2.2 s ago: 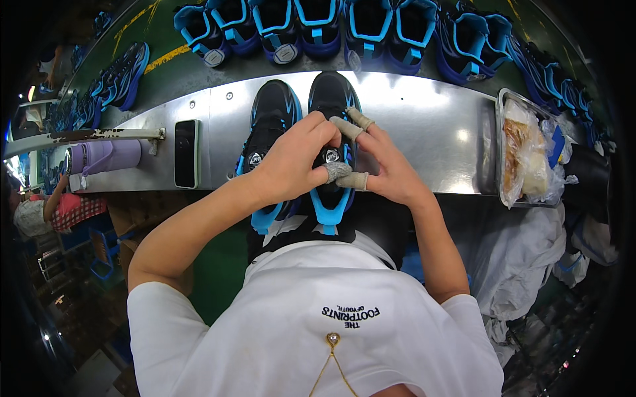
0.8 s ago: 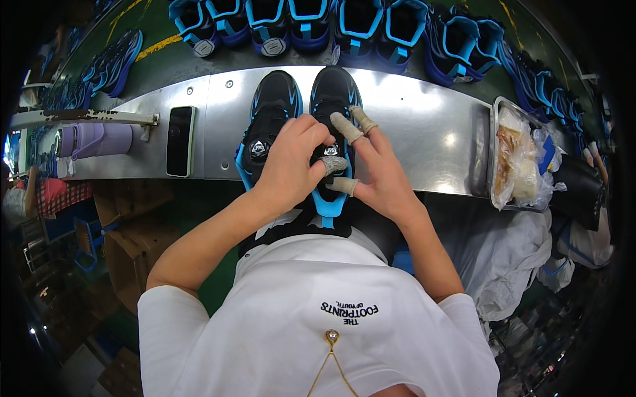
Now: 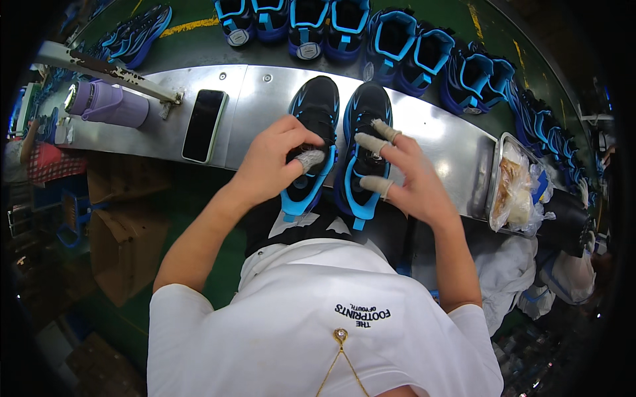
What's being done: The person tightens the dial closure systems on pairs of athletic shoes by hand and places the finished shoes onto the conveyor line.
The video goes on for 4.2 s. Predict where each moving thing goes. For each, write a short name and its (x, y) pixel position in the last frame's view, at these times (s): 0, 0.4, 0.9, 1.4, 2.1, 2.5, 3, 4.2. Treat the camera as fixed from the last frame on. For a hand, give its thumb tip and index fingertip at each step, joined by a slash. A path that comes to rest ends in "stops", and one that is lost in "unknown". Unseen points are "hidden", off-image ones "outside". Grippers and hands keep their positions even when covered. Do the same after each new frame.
black and blue athletic shoe: (310, 144) (317, 148) (318, 152) (320, 156) (321, 156) (321, 157) (322, 155) (329, 140)
black and blue athletic shoe: (366, 151) (371, 152) (371, 152) (371, 152) (371, 152) (371, 152) (371, 152) (376, 167)
black and blue athletic shoe: (308, 26) (308, 26) (308, 26) (308, 26) (308, 26) (308, 26) (308, 26) (286, 29)
black and blue athletic shoe: (347, 28) (347, 28) (347, 28) (347, 28) (347, 28) (347, 28) (347, 28) (327, 23)
left hand: (302, 160)/(313, 140) (315, 181)/(331, 174) (315, 173)/(333, 150) (317, 168)/(327, 139) (316, 180)/(334, 151) (318, 178)/(335, 158) (330, 172)/(334, 151) (338, 237)/(371, 206)
right hand: (369, 181)/(365, 137) (315, 115)/(315, 85) (310, 103)/(307, 80) (307, 103)/(304, 83) (304, 106)/(301, 86) (306, 106)/(302, 88) (308, 103)/(304, 85) (297, 53)/(312, 42)

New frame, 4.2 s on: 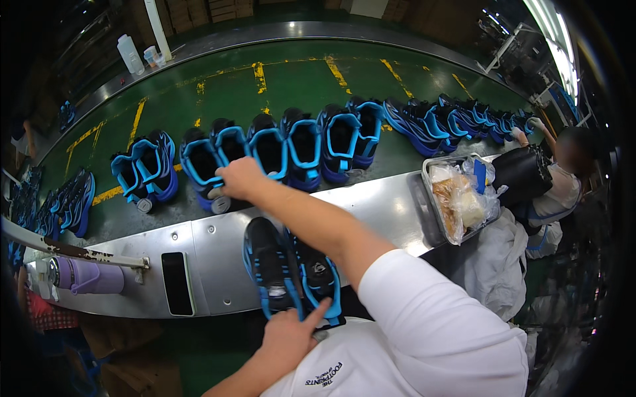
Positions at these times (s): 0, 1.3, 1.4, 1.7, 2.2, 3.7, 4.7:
black and blue athletic shoe: (271, 268) (216, 179) stops
black and blue athletic shoe: (317, 273) (249, 167) stops
black and blue athletic shoe: (203, 169) (175, 200) (186, 221) (271, 263) (282, 272) (288, 267) (289, 267)
black and blue athletic shoe: (234, 151) (208, 199) (224, 220) (318, 249) (323, 255) (332, 262) (333, 260)
left hand: (319, 334)/(332, 299) (236, 257)/(219, 250) (256, 274)/(238, 267) (331, 307)/(318, 291) (277, 265)/(275, 238) (292, 271)/(295, 255) (290, 278)/(294, 255)
right hand: (218, 195)/(227, 178) (352, 215)/(343, 206) (351, 218)/(341, 207) (345, 241)/(332, 229) (326, 243)/(314, 221) (333, 287)/(322, 254) (337, 263)/(329, 251)

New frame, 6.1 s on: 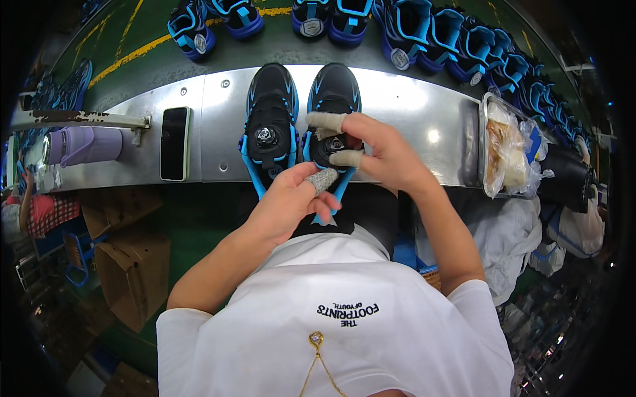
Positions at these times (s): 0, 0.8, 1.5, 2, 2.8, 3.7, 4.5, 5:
left hand: (322, 180)/(336, 177) (331, 169)/(343, 163) (333, 167)/(346, 164) (333, 167)/(344, 163) (322, 143)/(316, 133) (325, 195)/(334, 184) (281, 148)/(285, 123) (273, 152)/(281, 121)
right hand: (330, 163)/(319, 132) (334, 150)/(323, 116) (336, 151)/(321, 106) (330, 160)/(314, 123) (328, 166)/(327, 105) (336, 157)/(322, 123) (316, 110)/(314, 91) (271, 90)/(267, 68)

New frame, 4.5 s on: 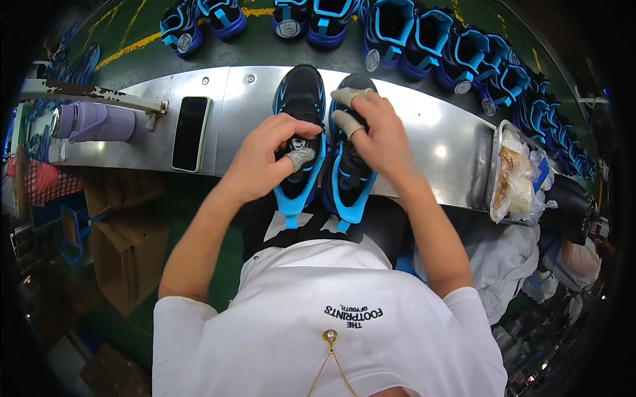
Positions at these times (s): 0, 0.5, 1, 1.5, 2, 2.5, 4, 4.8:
black and blue athletic shoe: (299, 139) (300, 144) (299, 144) (301, 144) (296, 143) (296, 143) (252, 78) (204, 22)
black and blue athletic shoe: (354, 147) (355, 151) (355, 151) (355, 151) (355, 151) (355, 151) (296, 79) (245, 18)
black and blue athletic shoe: (291, 16) (291, 16) (291, 16) (291, 16) (291, 16) (291, 16) outside (289, 133)
black and blue athletic shoe: (331, 20) (331, 20) (331, 20) (331, 20) (331, 20) (331, 20) outside (344, 129)
left hand: (302, 155)/(309, 130) (294, 158)/(305, 128) (296, 162)/(307, 129) (311, 160)/(306, 129) (267, 171)/(263, 164) (291, 202)/(291, 190) (294, 154)/(282, 127) (300, 154)/(282, 101)
right hand: (340, 120)/(340, 101) (295, 93)/(293, 70) (294, 93)/(290, 73) (295, 92)/(291, 73) (303, 155)/(278, 129) (301, 162)/(273, 131) outside (370, 165)/(369, 109)

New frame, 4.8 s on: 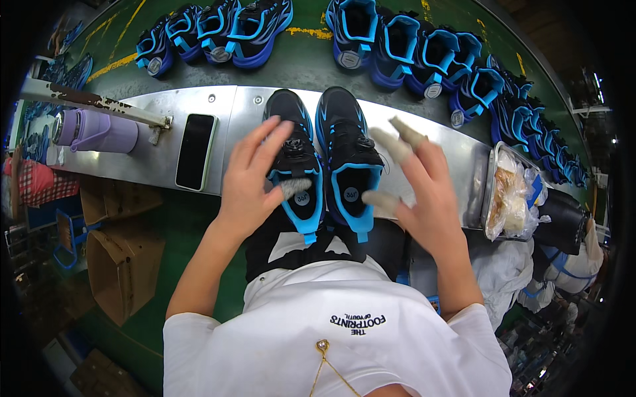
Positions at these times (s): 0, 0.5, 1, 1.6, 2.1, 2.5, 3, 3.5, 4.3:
black and blue athletic shoe: (294, 159) (294, 169) (297, 172) (309, 171) (314, 170) (318, 173) stops
black and blue athletic shoe: (350, 159) (347, 164) (350, 165) (377, 184) (386, 185) (387, 189) (386, 191) (387, 193) (390, 196)
left hand: (303, 179)/(289, 126) (302, 206)/(313, 171) (297, 184)/(303, 165) (318, 187)/(318, 173) (316, 183)/(318, 167) (312, 183)/(321, 157) (314, 192)/(323, 168) (319, 191)/(327, 165) (308, 191)/(324, 163)
right hand: (372, 194)/(375, 141) (349, 194)/(343, 162) (364, 184)/(346, 170) (378, 207)/(373, 190) (396, 217)/(384, 196) (395, 224)/(384, 198) (376, 211)/(376, 190) (388, 217)/(376, 181) (387, 215)/(384, 184)

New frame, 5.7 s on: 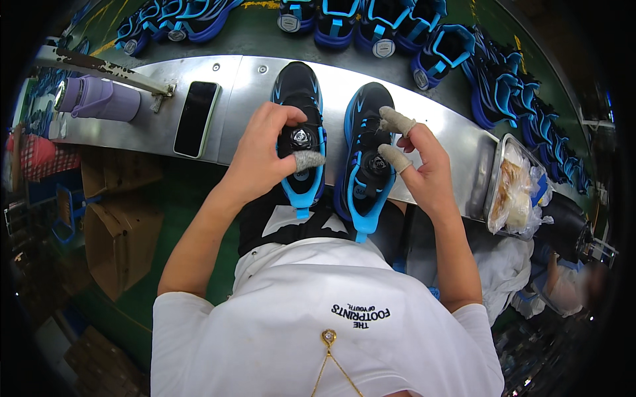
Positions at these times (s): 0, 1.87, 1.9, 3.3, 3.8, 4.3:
black and blue athletic shoe: (299, 136) (312, 118) (309, 111) (219, 3) stops
black and blue athletic shoe: (369, 159) (372, 146) (371, 138) outside stops
black and blue athletic shoe: (296, 13) (296, 13) (296, 13) (317, 130) (319, 140) (321, 139)
black and blue athletic shoe: (337, 21) (337, 21) (337, 21) (373, 140) (371, 156) (373, 156)
left hand: (304, 152)/(308, 118) (347, 180)/(342, 172) (344, 172)/(339, 165) (313, 154)/(299, 112) (313, 147)/(329, 113) (312, 161)/(327, 129)
right hand: (382, 154)/(386, 115) (382, 156)/(383, 111) (385, 149)/(387, 104) (339, 224)/(336, 191) (380, 156)/(381, 126) (384, 175)/(376, 151)

